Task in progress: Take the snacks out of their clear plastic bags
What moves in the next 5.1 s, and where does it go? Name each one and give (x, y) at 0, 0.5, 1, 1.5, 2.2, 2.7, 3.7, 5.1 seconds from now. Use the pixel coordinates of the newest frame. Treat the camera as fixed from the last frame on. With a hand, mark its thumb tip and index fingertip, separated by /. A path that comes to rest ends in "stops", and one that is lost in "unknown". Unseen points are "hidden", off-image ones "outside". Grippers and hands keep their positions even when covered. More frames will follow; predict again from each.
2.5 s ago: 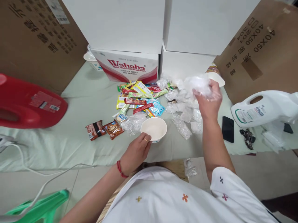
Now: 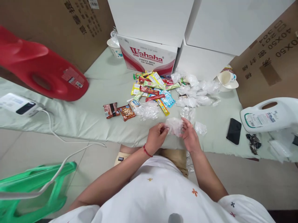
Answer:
clear plastic wrap sheet: (174, 126) (164, 128) (165, 126) (166, 127) (169, 127) (170, 125) (175, 132) (164, 128)
left hand: (170, 128)/(168, 131) (156, 122)/(152, 132) (146, 120)/(142, 123) (151, 124)/(149, 126) (162, 149)/(162, 144) (158, 131)/(156, 135) (166, 132)/(169, 126) (159, 139)/(158, 126)
right hand: (184, 124)/(180, 120) (168, 131)/(170, 124) (178, 117)/(179, 122) (187, 119)/(188, 122) (188, 117)/(189, 120) (184, 131)/(184, 133) (187, 137)/(189, 131) (159, 98)/(161, 96)

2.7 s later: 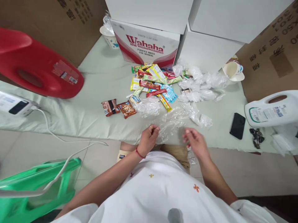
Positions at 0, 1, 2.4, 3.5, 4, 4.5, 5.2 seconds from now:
clear plastic wrap sheet: (173, 123) (179, 129) (168, 125) (168, 125) (172, 130) (175, 123) (178, 125)
yellow and red snack sticks: (160, 97) (160, 97) (157, 93) (172, 129) (171, 129) (171, 129) (177, 128)
left hand: (161, 128)/(159, 132) (169, 129)/(172, 122) (162, 136)/(161, 123) (154, 134)/(155, 120) (147, 148)/(155, 149) (151, 119)/(149, 119) (169, 129)/(177, 125)
right hand: (188, 129)/(187, 129) (190, 134)/(193, 127) (161, 93)/(162, 91) (176, 133)/(174, 123) (192, 149)/(184, 147) (198, 125)/(197, 129) (175, 112)/(176, 106)

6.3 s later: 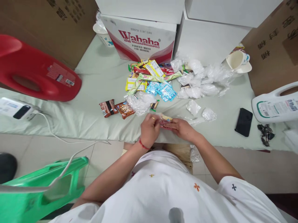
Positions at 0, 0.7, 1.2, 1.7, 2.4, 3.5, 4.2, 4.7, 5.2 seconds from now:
clear plastic wrap sheet: (167, 121) (176, 124) (175, 123) (175, 125) (171, 126) (172, 114) (235, 90) (234, 71) (229, 59)
yellow and red snack sticks: (167, 122) (173, 123) (172, 121) (173, 124) (170, 127) (172, 114) (235, 90) (234, 71) (229, 59)
narrow clear plastic strip: hidden (216, 125) (223, 137) stops
left hand: (158, 121)/(161, 121) (171, 126)/(169, 123) (168, 123)/(168, 120) (169, 126)/(172, 126) (167, 122)/(169, 115) (177, 114)/(175, 114) (151, 121)/(152, 120) stops
right hand: (169, 128)/(163, 128) (217, 124)/(213, 121) (190, 134)/(184, 131) (174, 117)/(171, 117) (175, 137)/(170, 123) (177, 122)/(176, 115) (235, 93)/(243, 94) (230, 80)/(236, 77) (261, 63)/(256, 57)

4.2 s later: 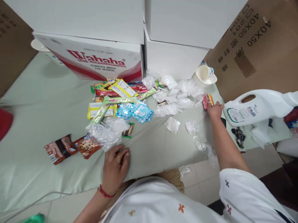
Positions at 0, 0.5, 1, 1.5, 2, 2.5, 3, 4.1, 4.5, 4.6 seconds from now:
clear plastic wrap sheet: (208, 102) (204, 84) (198, 74) stops
yellow and red snack sticks: (208, 102) (204, 84) (198, 74) stops
clear plastic wrap sheet: (173, 125) (173, 125) (173, 125) (173, 124) (146, 147) (141, 147) (144, 147) (135, 150) (143, 149) (139, 155)
left hand: (126, 154)/(128, 150) (126, 154)/(130, 151) (123, 156)/(128, 151) (113, 178)/(121, 172) (137, 157)/(140, 151) (137, 151)/(138, 158) (120, 158)/(124, 155) (110, 145)/(122, 145) (114, 152)/(129, 151) (114, 154)/(130, 150)
right hand: (209, 103)/(215, 103) (203, 91)/(207, 88) (223, 79)/(218, 73) (172, 129)/(173, 129) (143, 148)/(148, 145) (148, 149)/(148, 142) (154, 144)/(156, 141) (168, 143)/(171, 137) (160, 130)/(164, 125) (156, 133)/(159, 133)

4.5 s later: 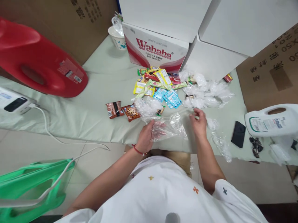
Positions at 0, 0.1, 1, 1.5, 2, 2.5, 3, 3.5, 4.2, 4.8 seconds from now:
clear plastic wrap sheet: (171, 126) (169, 129) (165, 129) (175, 132) (174, 134) (168, 132) (178, 132) (176, 130) (179, 134) (180, 132)
left hand: (155, 119)/(162, 124) (155, 120)/(162, 123) (144, 119)/(145, 126) (168, 140)/(166, 122) (161, 126)/(160, 128) (144, 118)/(142, 119) (168, 126)/(170, 120) (161, 120)/(161, 114) (160, 141)/(167, 136) (159, 142)/(169, 138)
right hand: (189, 114)/(191, 112) (187, 115)/(187, 117) (186, 129)/(186, 133) (191, 134)/(191, 139) (188, 136)/(189, 128) (191, 117)/(193, 121) (194, 124)/(193, 126) (191, 121)/(193, 123) (189, 116)/(187, 115) (187, 113)/(188, 113)

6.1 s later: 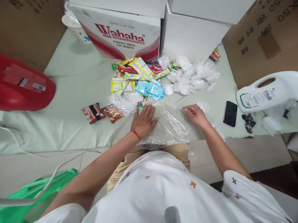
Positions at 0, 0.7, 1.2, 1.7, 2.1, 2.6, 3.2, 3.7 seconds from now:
blue snack packets: (155, 90) (155, 90) (155, 90) (157, 89) (160, 88) (167, 121) stops
left hand: (157, 118)/(156, 107) (159, 120)/(157, 108) (158, 120)/(157, 109) (158, 120)/(157, 109) (158, 119)/(157, 109) (152, 114)/(155, 105) (152, 113)/(153, 104) (141, 149)/(150, 145)
right hand: (184, 112)/(183, 111) (170, 92)/(169, 90) (163, 87)/(160, 85) unknown

